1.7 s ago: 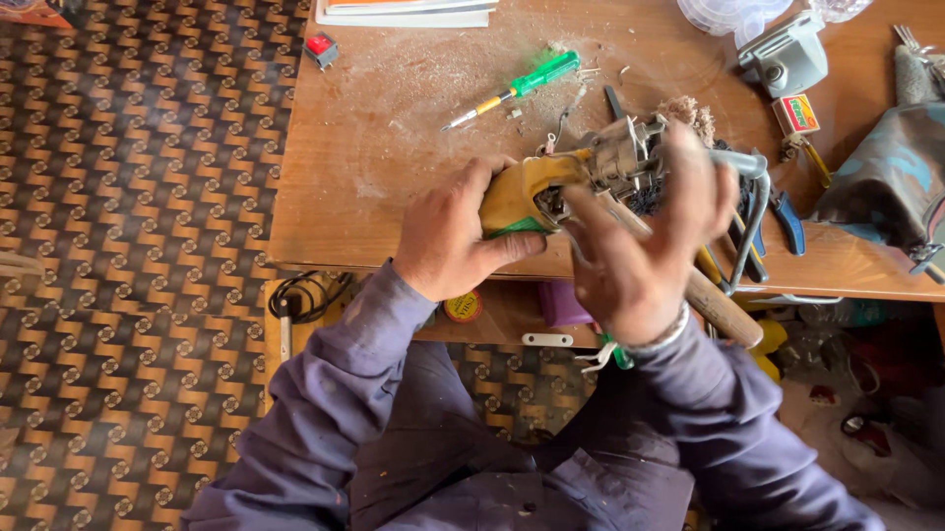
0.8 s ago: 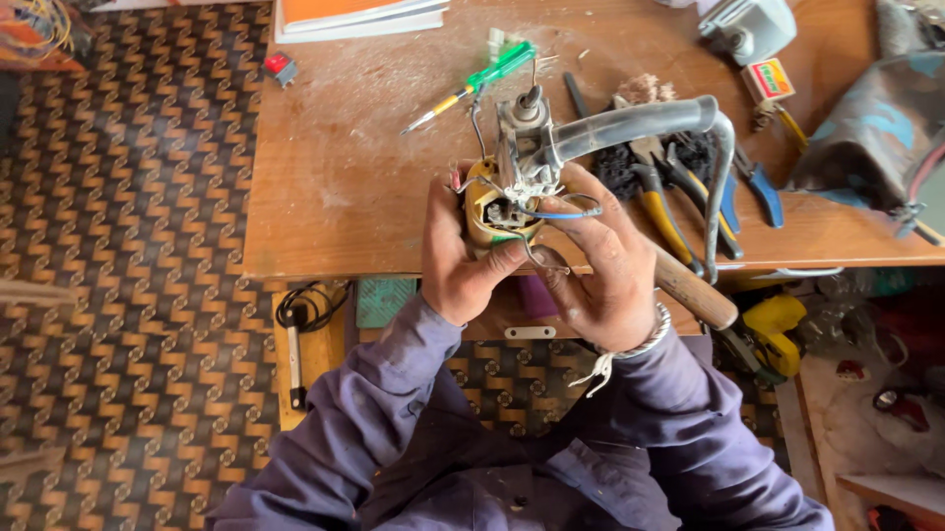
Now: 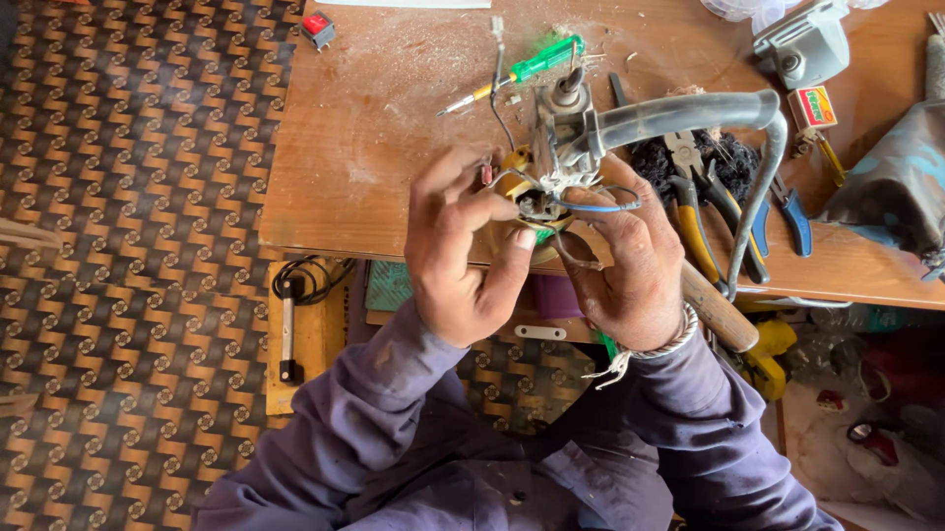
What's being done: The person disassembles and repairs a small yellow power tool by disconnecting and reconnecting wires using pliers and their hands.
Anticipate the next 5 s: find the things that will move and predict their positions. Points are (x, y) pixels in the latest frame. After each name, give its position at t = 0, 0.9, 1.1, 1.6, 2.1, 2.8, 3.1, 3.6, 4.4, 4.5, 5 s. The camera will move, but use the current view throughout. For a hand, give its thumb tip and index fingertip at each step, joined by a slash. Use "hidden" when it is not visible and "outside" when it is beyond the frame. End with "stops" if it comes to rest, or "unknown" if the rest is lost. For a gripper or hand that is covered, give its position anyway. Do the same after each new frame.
yellow power tool with metal head and gray cord: (552, 171) (551, 167) (551, 165) (555, 162) (559, 161) (557, 169) (556, 168) (532, 151) (535, 147) (538, 147) (537, 157)
left hand: (522, 230)/(497, 199) (512, 233)/(517, 203) (510, 233)/(519, 201) (518, 228)/(524, 190) (522, 232)/(530, 196) (516, 231)/(532, 198) (520, 230)/(529, 200) (509, 216)/(515, 172) (515, 188)/(477, 155) (516, 188)/(475, 155) (508, 198)/(504, 128)
right hand: (567, 239)/(581, 192) (567, 240)/(575, 191) (566, 240)/(575, 186) (559, 237)/(576, 206) (577, 221)/(585, 210) (573, 223)/(585, 184) (561, 219)/(577, 197) (535, 235)/(552, 163) (555, 208)/(596, 148) (560, 197)/(597, 146) (555, 179)/(569, 123)

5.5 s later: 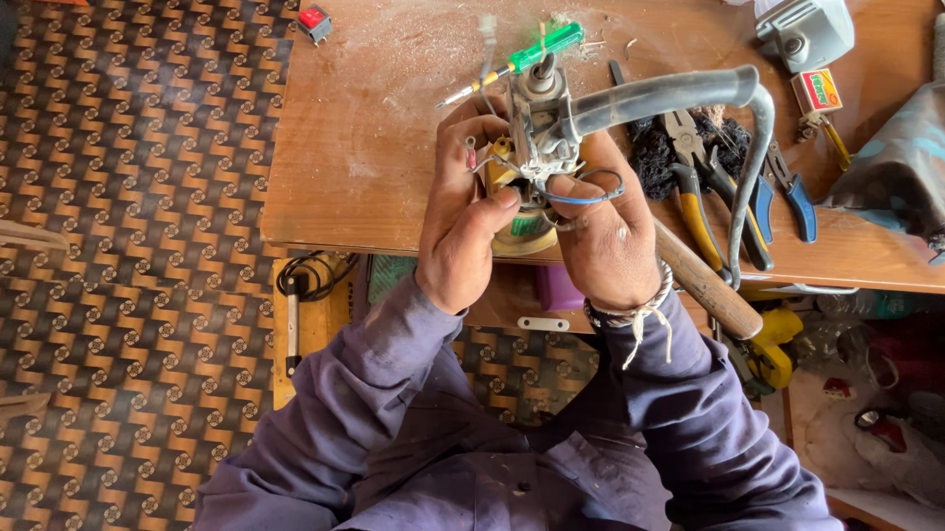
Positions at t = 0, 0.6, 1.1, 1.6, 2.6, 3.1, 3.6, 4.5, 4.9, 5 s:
yellow power tool with metal head and gray cord: (533, 155) (546, 138) (552, 141) (552, 137) (535, 135) (535, 140) (530, 141) (537, 147) (548, 150) (551, 149)
left hand: (505, 204)/(506, 132) (493, 198)/(479, 179) (523, 188)/(524, 166) (517, 185)/(523, 166) (536, 207)/(519, 159) (536, 211)/(518, 165) (520, 205)/(504, 155) (518, 200)/(512, 162) (534, 203)/(517, 168) (530, 204)/(519, 170)
right hand: (563, 183)/(558, 120) (568, 164)/(558, 106) (560, 172)/(556, 109) (566, 170)/(557, 114) (565, 161)/(555, 107) (562, 164)/(560, 110) (560, 199)/(560, 106) (557, 177)/(563, 118) (566, 182)/(568, 116) (569, 182)/(574, 114)

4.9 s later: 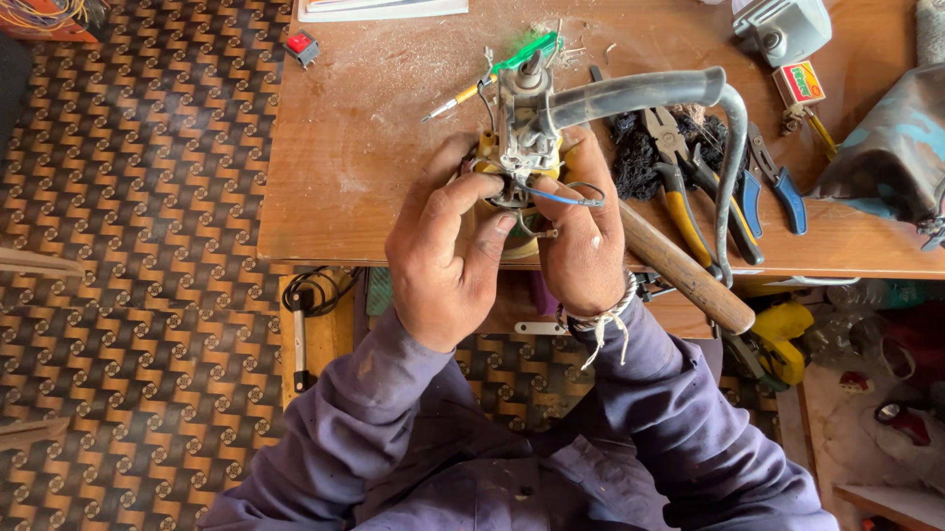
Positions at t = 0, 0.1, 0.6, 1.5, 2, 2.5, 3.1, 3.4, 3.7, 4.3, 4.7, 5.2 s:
yellow power tool with metal head and gray cord: (523, 159) (526, 158) (530, 156) (522, 167) (518, 172) (516, 171) (506, 171) (502, 150) (499, 153) (496, 152) (506, 156) (510, 153)
left hand: (509, 212)/(489, 179) (506, 213)/(491, 181) (510, 213)/(498, 176) (506, 217)/(491, 191) (489, 223)/(486, 192) (494, 227)/(485, 193) (529, 230)/(493, 193) (538, 208)/(475, 169) (537, 223)/(469, 173) (532, 214)/(466, 173) (534, 219)/(473, 177) (537, 220)/(483, 179)
right hand: (544, 189)/(543, 125) (547, 190)/(550, 122) (544, 183)/(539, 124) (547, 192)/(539, 130) (538, 195)/(534, 130) (543, 196)/(550, 132) (531, 201)/(538, 136) (524, 189)/(537, 118) (561, 310)/(564, 250) (728, 224)/(749, 202) (675, 246)/(713, 188) (710, 192)/(731, 181)

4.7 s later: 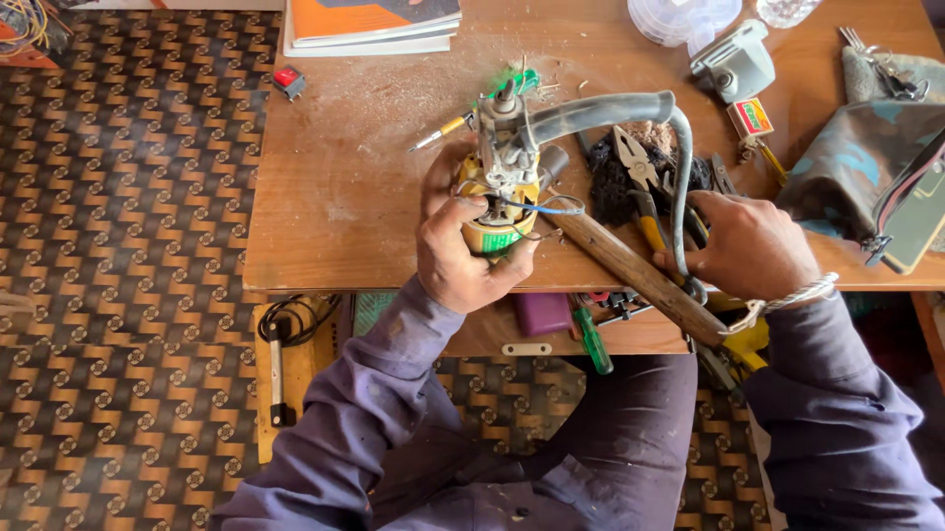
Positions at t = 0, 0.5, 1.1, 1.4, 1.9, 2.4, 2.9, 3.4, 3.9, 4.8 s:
yellow power tool with metal head and gray cord: (503, 177) (507, 174) (506, 175) (506, 174) (509, 176) (510, 178) (515, 178) (517, 176) (516, 181) (526, 201)
yellow and black handled pliers: (656, 195) (661, 181) (869, 331) (644, 357) (607, 288) (613, 276) (619, 275) (614, 272) (622, 355) (625, 315)
left hand: (530, 235)/(475, 196) (532, 236)/(484, 198) (531, 236)/(483, 195) (536, 239)/(484, 194) (537, 239)/(485, 196) (538, 239)/(487, 196) (540, 237)/(493, 196) (543, 237)/(491, 193) (541, 237)/(488, 199) (555, 241)/(512, 222)
right hand: (658, 258)/(690, 205) (686, 208)/(705, 198) (866, 365)/(857, 334) (625, 416)/(638, 381) (589, 357)/(615, 306) (609, 337)/(637, 298) (614, 326)/(640, 300) (613, 320)/(636, 295) (572, 390)/(594, 349) (580, 347)/(580, 284)

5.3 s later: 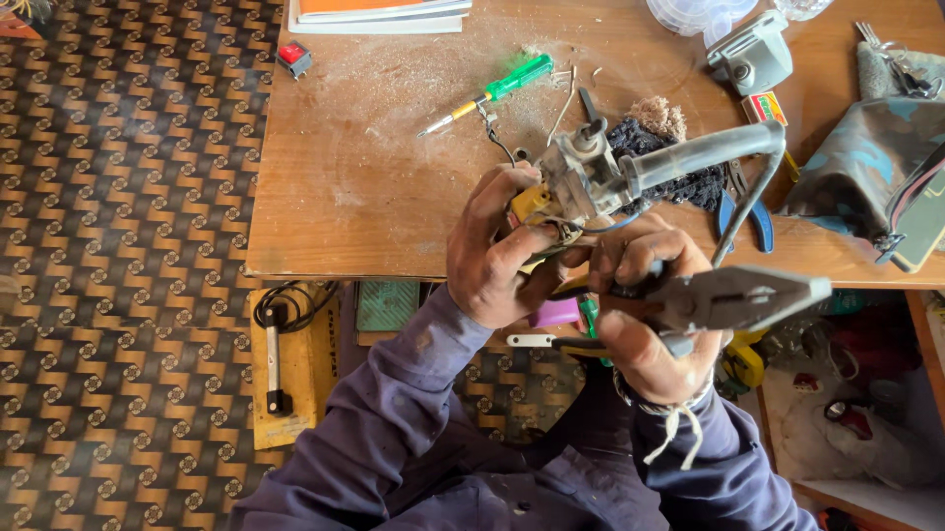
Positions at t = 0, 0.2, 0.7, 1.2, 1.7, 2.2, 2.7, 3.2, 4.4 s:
yellow power tool with metal head and gray cord: (561, 199) (556, 201) (549, 196) (547, 183) (550, 183) (555, 182) (558, 183) (550, 181) (548, 173)
yellow and black handled pliers: (667, 313) (665, 336) (635, 358) (632, 350) (638, 259) (635, 254) (605, 390) (583, 428) (623, 407)
left hand: (586, 258)/(548, 226) (583, 257)/(541, 224) (574, 242)/(536, 223) (567, 238)/(538, 216) (563, 239)/(534, 214) (567, 237)/(538, 218) (576, 239)/(545, 207) (576, 232)/(536, 215) (574, 227)/(529, 194)
right hand: (616, 325)/(632, 285) (598, 348)/(620, 306) (570, 389)/(581, 333) (591, 360)/(619, 320) (591, 284)/(629, 242) (624, 271)/(649, 256) (565, 411)/(563, 382) (571, 508)/(539, 436) (619, 474)/(651, 369)

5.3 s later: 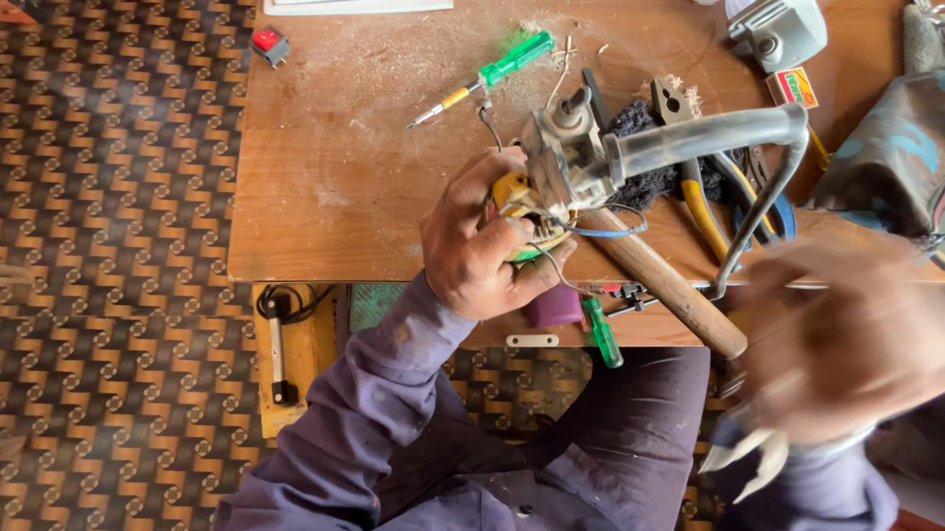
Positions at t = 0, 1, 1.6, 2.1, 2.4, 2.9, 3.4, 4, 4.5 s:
yellow power tool with metal head and gray cord: (549, 189) (553, 212) (541, 213) (521, 214) (520, 234) (518, 229) (508, 206) (514, 187) (512, 194)
left hand: (572, 242)/(530, 220) (551, 244)/(529, 242) (574, 258)/(491, 242) (491, 252)/(492, 170) (501, 260)/(492, 166) (503, 256)/(502, 168) (500, 243)/(494, 166) (487, 235)/(488, 155) (503, 270)/(487, 151)
right hand: (740, 271)/(756, 247) (539, 297)/(565, 272) (568, 255)/(594, 207) (538, 262)/(552, 200) (529, 273)/(542, 202) (531, 259)/(535, 195) (537, 239)/(535, 166) (546, 221)/(545, 162) (545, 229)/(543, 160)

